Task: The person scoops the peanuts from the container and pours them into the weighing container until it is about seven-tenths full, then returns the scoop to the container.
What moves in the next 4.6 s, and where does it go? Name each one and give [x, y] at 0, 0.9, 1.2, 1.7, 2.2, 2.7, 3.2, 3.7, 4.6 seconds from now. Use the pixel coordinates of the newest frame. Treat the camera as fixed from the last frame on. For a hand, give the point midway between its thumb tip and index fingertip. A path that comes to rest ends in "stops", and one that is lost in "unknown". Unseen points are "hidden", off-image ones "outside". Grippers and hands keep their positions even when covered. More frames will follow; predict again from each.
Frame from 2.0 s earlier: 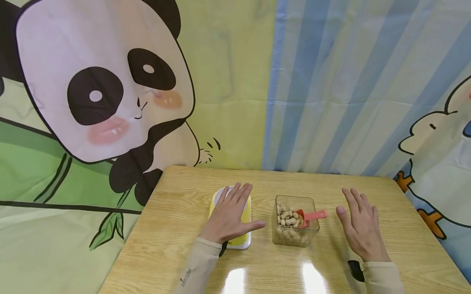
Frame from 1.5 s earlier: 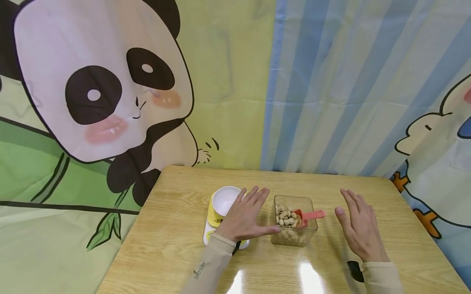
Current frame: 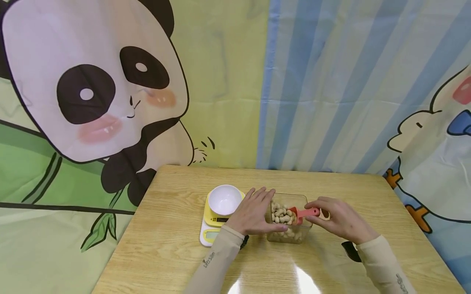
pink plastic scoop: [300, 214] [299, 213] [302, 212] [302, 214] [302, 212] [303, 212] [303, 208] [304, 205] [283, 191]
scoopful of peanuts: hidden hidden [290, 217] [290, 216] [290, 213] [289, 211] [290, 207] [291, 204] [270, 191]
left hand: [279, 208] [279, 209] [279, 209] [279, 209] [279, 209] [279, 208] [265, 198] [229, 196] [221, 201]
right hand: [305, 215] [302, 217] [307, 213] [314, 213] [316, 214] [318, 214] [318, 211] [320, 208] [298, 194]

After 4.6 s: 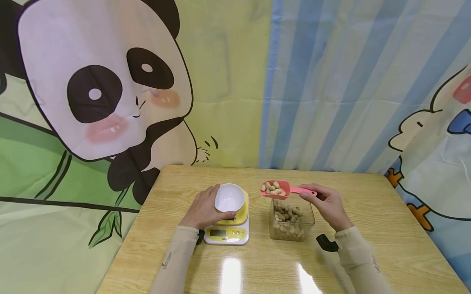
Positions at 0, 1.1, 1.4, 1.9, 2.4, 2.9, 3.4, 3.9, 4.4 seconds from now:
pink plastic scoop: [286, 189] [254, 188] [253, 189] [250, 191] [249, 187] [262, 186] [284, 188] [300, 194] [308, 201]
scoopful of peanuts: [273, 189] [244, 188] [243, 189] [236, 193] [229, 203] stops
right hand: [300, 192] [264, 188] [261, 188] [255, 190] [254, 187] [271, 185] [296, 188] [313, 195] [319, 201]

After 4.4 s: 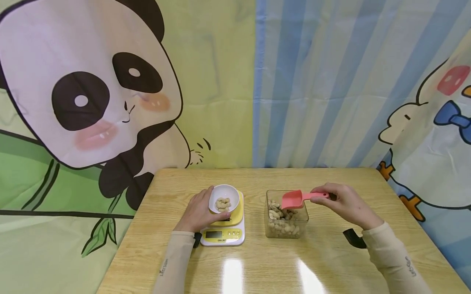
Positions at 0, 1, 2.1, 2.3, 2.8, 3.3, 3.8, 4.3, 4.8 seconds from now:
pink plastic scoop: [300, 198] [299, 203] [294, 203] [294, 203] [290, 203] stops
left hand: [219, 201] [241, 190] [276, 206] stops
right hand: [311, 198] [306, 203] [300, 202] [301, 202] [297, 201] [300, 201] [303, 203] [303, 201] [298, 200]

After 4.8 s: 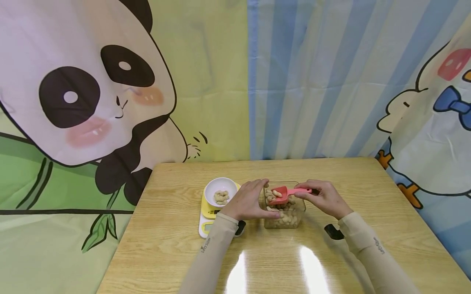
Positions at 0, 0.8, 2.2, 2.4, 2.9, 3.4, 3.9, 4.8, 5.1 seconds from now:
pink plastic scoop: [286, 194] [291, 193] [295, 194] [294, 194] [294, 194] [295, 194] [295, 194] [297, 182] [289, 178]
scoopful of peanuts: [274, 194] [275, 191] [279, 192] [279, 192] [279, 192] [279, 191] [279, 192] [281, 180] [273, 176]
left hand: [273, 198] [273, 197] [264, 196] [252, 193] [221, 190] stops
right hand: [295, 193] [302, 194] [306, 198] [306, 197] [306, 198] [306, 197] [307, 197] [311, 185] [303, 180]

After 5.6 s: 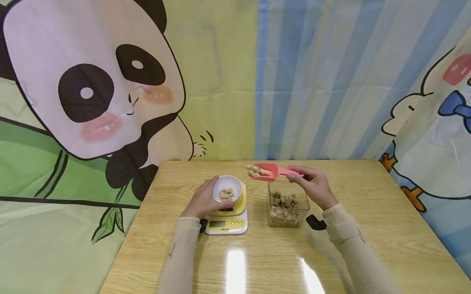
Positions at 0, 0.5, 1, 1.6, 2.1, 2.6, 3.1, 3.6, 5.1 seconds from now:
pink plastic scoop: [275, 171] [257, 170] [250, 174] [245, 182] [245, 182] [246, 181] [259, 183] [292, 178] [296, 194]
scoopful of peanuts: [258, 171] [241, 170] [234, 176] [232, 185] [228, 190] stops
right hand: [288, 174] [270, 170] [260, 174] [253, 180] [250, 181] [253, 180] [269, 181] [305, 177] [301, 192]

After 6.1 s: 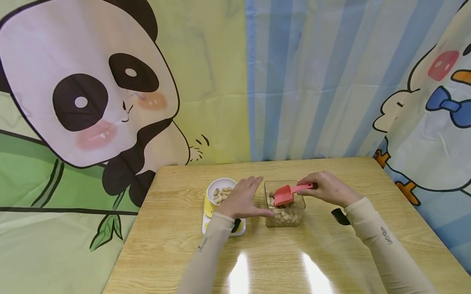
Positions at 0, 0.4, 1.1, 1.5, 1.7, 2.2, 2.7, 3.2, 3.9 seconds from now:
left hand: [266, 195] [274, 195] stops

